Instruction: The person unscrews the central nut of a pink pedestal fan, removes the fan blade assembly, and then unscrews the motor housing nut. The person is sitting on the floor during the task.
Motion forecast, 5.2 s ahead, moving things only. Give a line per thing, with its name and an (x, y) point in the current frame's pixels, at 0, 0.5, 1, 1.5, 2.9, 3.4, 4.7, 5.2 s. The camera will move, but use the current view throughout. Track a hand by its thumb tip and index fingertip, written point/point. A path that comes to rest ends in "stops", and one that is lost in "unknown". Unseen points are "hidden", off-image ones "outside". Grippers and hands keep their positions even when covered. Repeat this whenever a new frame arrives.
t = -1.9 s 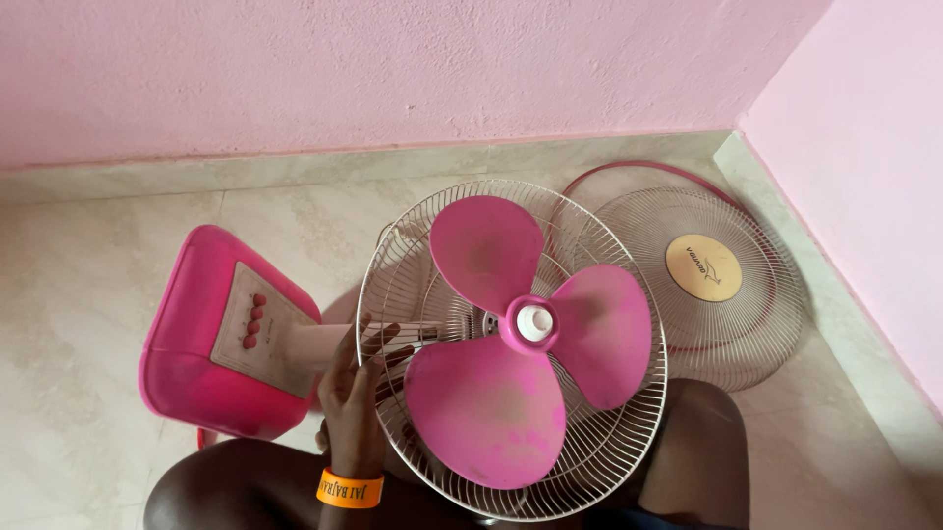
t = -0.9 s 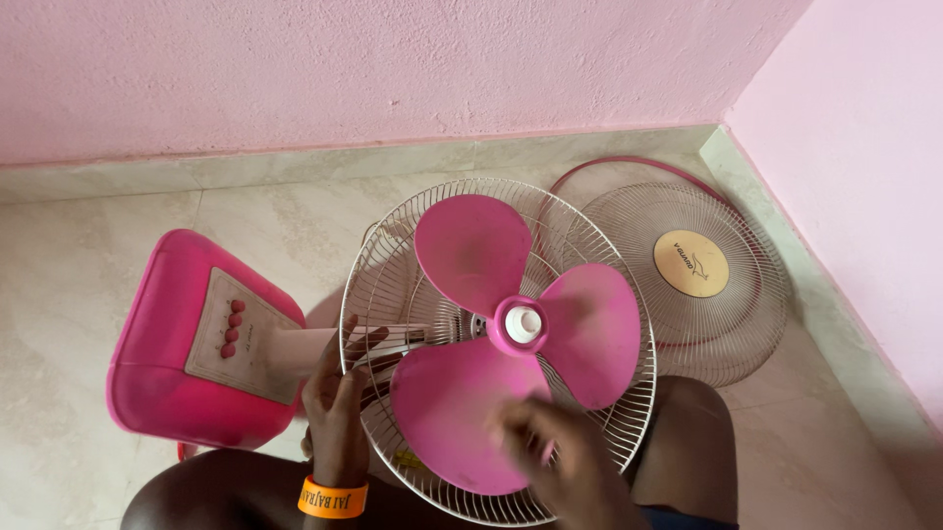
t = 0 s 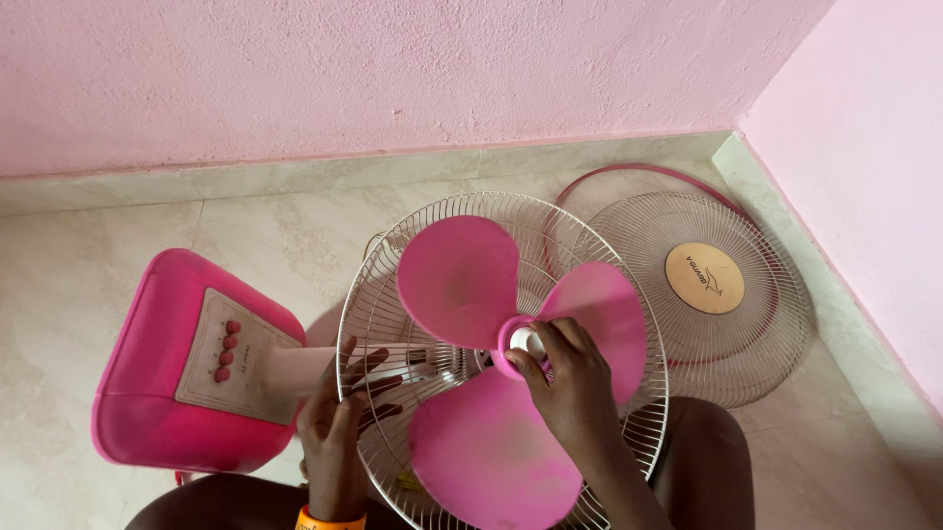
left hand: (357, 396)/(348, 339) (369, 381)/(332, 349) (453, 329)/(445, 360) (452, 333)/(453, 359) stops
right hand: (508, 354)/(527, 326) (516, 359)/(526, 325) (517, 353)/(534, 331) (533, 364)/(521, 323) (527, 358)/(549, 331) (545, 361)/(533, 327) (536, 371)/(543, 326) (540, 367)/(549, 326)

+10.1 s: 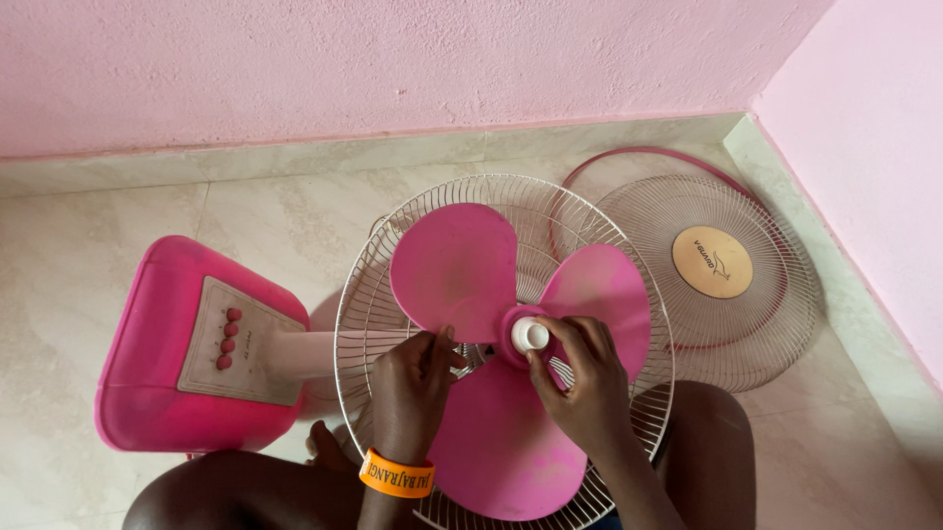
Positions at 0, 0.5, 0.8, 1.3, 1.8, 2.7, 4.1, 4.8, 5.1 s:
right hand: (533, 353)/(541, 317) (526, 350)/(548, 325) (538, 356)/(547, 307) (530, 358)/(539, 314) (534, 359)/(545, 316) (540, 358)/(555, 332) (539, 358)/(538, 320) (534, 355)/(550, 330) (540, 352)/(554, 337)

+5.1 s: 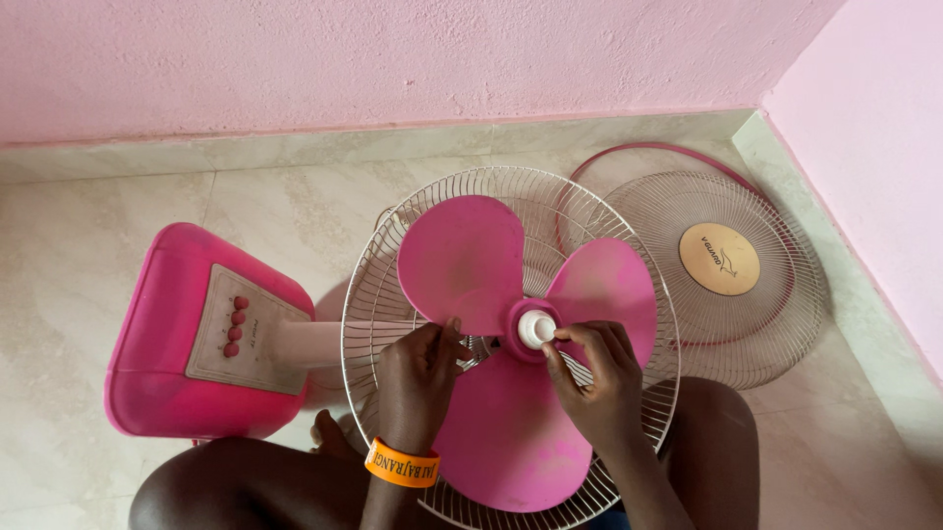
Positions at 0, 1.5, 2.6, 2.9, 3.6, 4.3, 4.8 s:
right hand: (547, 346)/(561, 331) (546, 346)/(566, 331) (558, 342)/(565, 330) (547, 346)/(554, 307) (545, 347)/(558, 320) (552, 346)/(562, 328) (549, 347)/(558, 312)

